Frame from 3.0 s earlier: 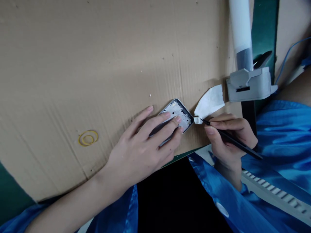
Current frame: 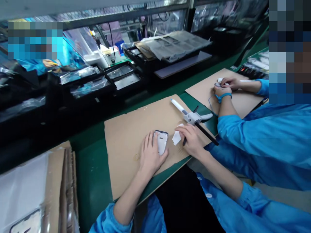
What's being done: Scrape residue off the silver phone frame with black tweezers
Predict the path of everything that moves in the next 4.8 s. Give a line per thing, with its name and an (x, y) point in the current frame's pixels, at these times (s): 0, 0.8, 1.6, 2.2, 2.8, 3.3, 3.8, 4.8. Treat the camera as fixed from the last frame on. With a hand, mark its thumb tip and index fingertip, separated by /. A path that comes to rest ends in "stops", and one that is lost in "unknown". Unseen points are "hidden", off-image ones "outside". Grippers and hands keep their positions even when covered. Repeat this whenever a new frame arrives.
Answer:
silver phone frame: (160, 142) (141, 131) stops
black tweezers: (185, 140) (151, 114) stops
left hand: (164, 148)/(158, 134) (143, 132)/(128, 123) (144, 132)/(134, 127) stops
right hand: (179, 134)/(173, 132) (139, 112)/(147, 118) (137, 111)/(141, 116) (139, 110)/(137, 114) (138, 109)/(140, 115) stops

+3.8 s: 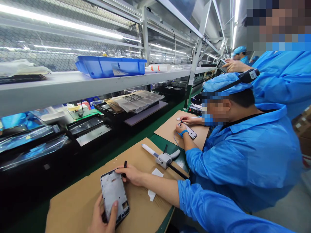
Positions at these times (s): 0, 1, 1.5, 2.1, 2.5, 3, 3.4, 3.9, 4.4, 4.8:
silver phone frame: (115, 197) (115, 197) (115, 196) (117, 188) (114, 189) (134, 212) (140, 207) (138, 214) (132, 210) (139, 213)
black tweezers: (125, 166) (125, 166) (125, 166) (137, 164) (135, 167) (134, 163) (142, 179) (161, 188) (163, 187) (160, 186)
left hand: (112, 198)/(103, 193) (114, 199)/(104, 194) (113, 200)/(104, 194) (113, 202)/(107, 197) (99, 206)/(103, 201) (121, 210)/(122, 205) (143, 216)/(139, 199) (142, 215)/(137, 205) (111, 205)/(110, 201) (149, 214)/(147, 204)

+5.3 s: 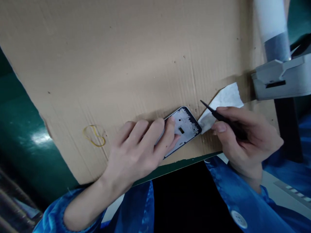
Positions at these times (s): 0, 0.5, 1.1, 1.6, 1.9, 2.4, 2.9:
black tweezers: (225, 120) (222, 125) (220, 127) (223, 126) (224, 126) (225, 126) (223, 125)
left hand: (177, 136)/(173, 124) (180, 143)/(190, 132) (178, 142)/(187, 131) (180, 140)/(187, 129) stops
right hand: (210, 128)/(216, 112) (207, 128)/(215, 118) (204, 128)/(209, 119) unknown

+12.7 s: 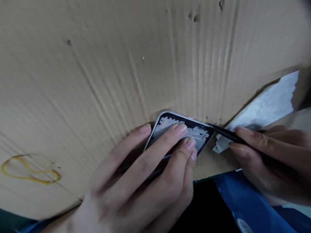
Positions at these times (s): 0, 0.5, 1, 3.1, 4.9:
left hand: (165, 177)/(194, 158) (166, 173)/(195, 157) (170, 173)/(195, 159) (173, 175)/(195, 160) (173, 171)/(193, 160)
right hand: (236, 148)/(224, 138) (227, 153)/(221, 136) (241, 148)/(227, 131) (239, 145)/(234, 139) unknown

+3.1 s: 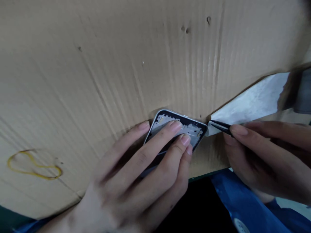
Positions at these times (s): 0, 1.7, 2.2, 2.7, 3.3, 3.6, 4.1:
black tweezers: (238, 134) hidden hidden (242, 140) (242, 141) (241, 142) (233, 139)
left hand: (169, 170)/(190, 155) (170, 167)/(188, 156) (166, 167)/(189, 156) (172, 166)/(188, 155) (175, 165)/(190, 154) (175, 166)/(190, 154) (175, 170)/(189, 154)

